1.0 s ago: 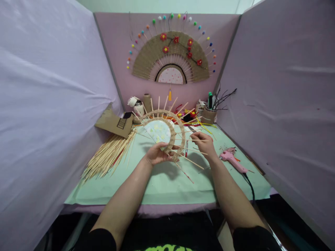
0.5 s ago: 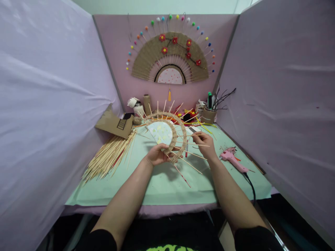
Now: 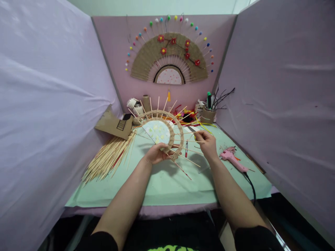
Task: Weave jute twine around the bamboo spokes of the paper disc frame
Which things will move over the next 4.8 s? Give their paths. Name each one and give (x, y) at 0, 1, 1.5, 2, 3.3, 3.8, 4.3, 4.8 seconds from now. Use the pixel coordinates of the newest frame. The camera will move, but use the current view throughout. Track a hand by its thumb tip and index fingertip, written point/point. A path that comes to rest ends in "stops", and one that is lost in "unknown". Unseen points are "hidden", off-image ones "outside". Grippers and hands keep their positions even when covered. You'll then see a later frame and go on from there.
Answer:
semicircular paper and jute fan frame with bamboo spokes: (163, 134) (172, 139) (172, 139) (170, 137) (178, 145) (178, 145) (179, 146) (181, 149)
left hand: (168, 146)/(176, 146) (170, 155)/(179, 152) (169, 155)/(179, 151) (167, 151)/(177, 149) (170, 162)/(182, 158) (169, 160)/(179, 159) (167, 162)/(179, 160) (170, 166)/(181, 165)
right hand: (195, 133)/(194, 136) (196, 132)/(197, 135) (196, 132)/(198, 135) (200, 130)/(201, 132) (198, 133)/(198, 134) (202, 132)/(202, 133) (210, 137)/(209, 140) (204, 139)/(202, 142)

